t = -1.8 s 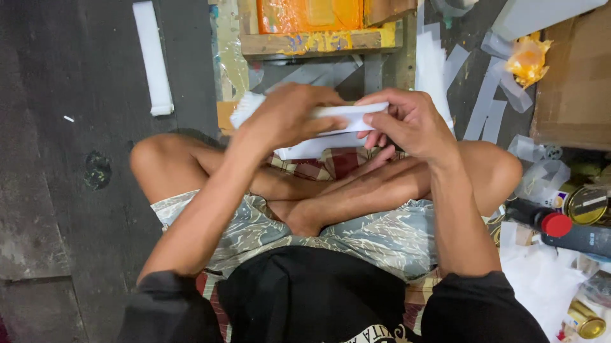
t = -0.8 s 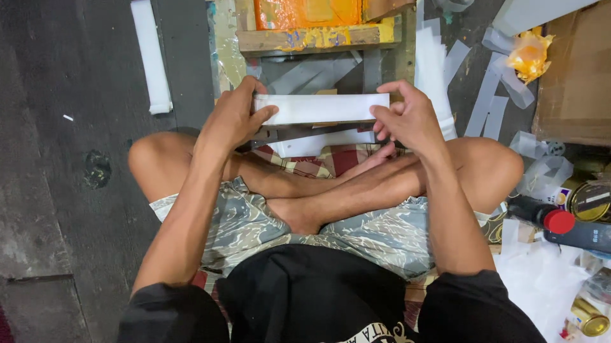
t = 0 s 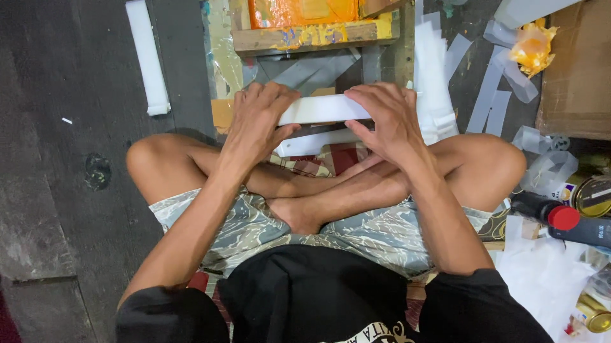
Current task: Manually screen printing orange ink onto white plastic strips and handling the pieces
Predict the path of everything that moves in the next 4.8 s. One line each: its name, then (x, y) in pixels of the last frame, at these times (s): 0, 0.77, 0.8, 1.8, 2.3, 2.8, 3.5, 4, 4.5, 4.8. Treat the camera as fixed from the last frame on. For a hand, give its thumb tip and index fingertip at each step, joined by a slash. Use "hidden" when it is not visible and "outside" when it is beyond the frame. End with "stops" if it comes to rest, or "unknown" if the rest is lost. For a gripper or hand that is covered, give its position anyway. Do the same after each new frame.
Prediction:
single translucent plastic strip: hidden hidden hidden hidden (353, 84) (354, 49) (359, 37) (367, 45) (363, 59) (365, 50)
left hand: (295, 130)/(299, 100) (295, 128)/(300, 99) (295, 127)/(299, 99) (298, 115)/(295, 104) (292, 96)/(296, 98) (321, 112)/(325, 108) (327, 117)/(335, 110) (326, 108)/(327, 111) (317, 101)/(325, 116) (315, 104)/(320, 110)
right hand: (349, 120)/(346, 95) (348, 121)/(346, 95) (348, 121)/(346, 95) (343, 114)/(347, 91) (387, 87)/(408, 43) (341, 67)/(335, 74) (346, 70)/(342, 82) (345, 74)/(341, 89) (350, 72)/(343, 84) (342, 75)/(341, 87)

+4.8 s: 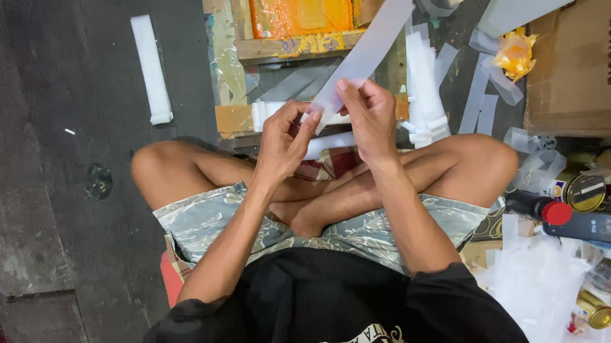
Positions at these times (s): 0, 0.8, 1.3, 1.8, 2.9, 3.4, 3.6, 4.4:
single translucent plastic strip: (361, 59) (334, 92) (313, 108) (315, 90) (316, 29) (311, 2) stops
wooden screen printing frame with orange ink: (309, 15) (309, 15) (309, 15) (309, 15) outside outside outside outside
left hand: (317, 109)/(321, 115) (329, 113)/(332, 128) (294, 73)/(300, 86) (262, 55)/(267, 76) outside outside outside outside
right hand: (340, 82)/(339, 94) (341, 79)/(335, 89) (312, 115)/(312, 110) (360, 118)/(361, 107) (355, 69)/(356, 54) (322, 74)/(315, 55) (324, 73)/(315, 48) (326, 74)/(315, 44)

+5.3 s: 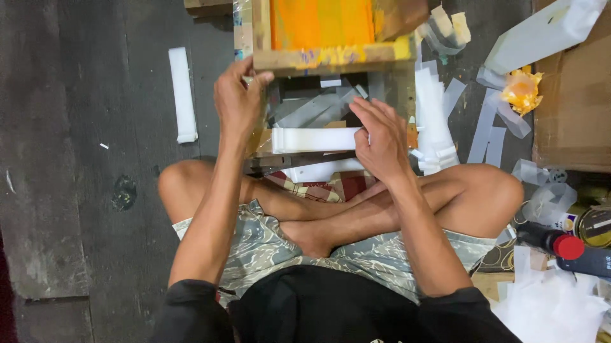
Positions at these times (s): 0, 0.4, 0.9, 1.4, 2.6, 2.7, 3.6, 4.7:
wooden screen printing frame with orange ink: (332, 24) (331, 38) (329, 58) (329, 58) (329, 58) (329, 58) (329, 58) (330, 42)
left hand: (268, 76)/(262, 55) (275, 95)/(266, 78) (311, 160)/(317, 125) (295, 155)/(299, 134) (295, 160)/(295, 128) (293, 154)/(296, 126) (312, 144)/(303, 119) (264, 93)/(270, 75)
right hand: (366, 129)/(352, 105) (368, 132)/(351, 113) (363, 159)/(359, 126) (374, 150)/(366, 133) (376, 152)/(379, 133) (376, 151)/(379, 133) (365, 155)/(368, 117) (378, 123)/(393, 93)

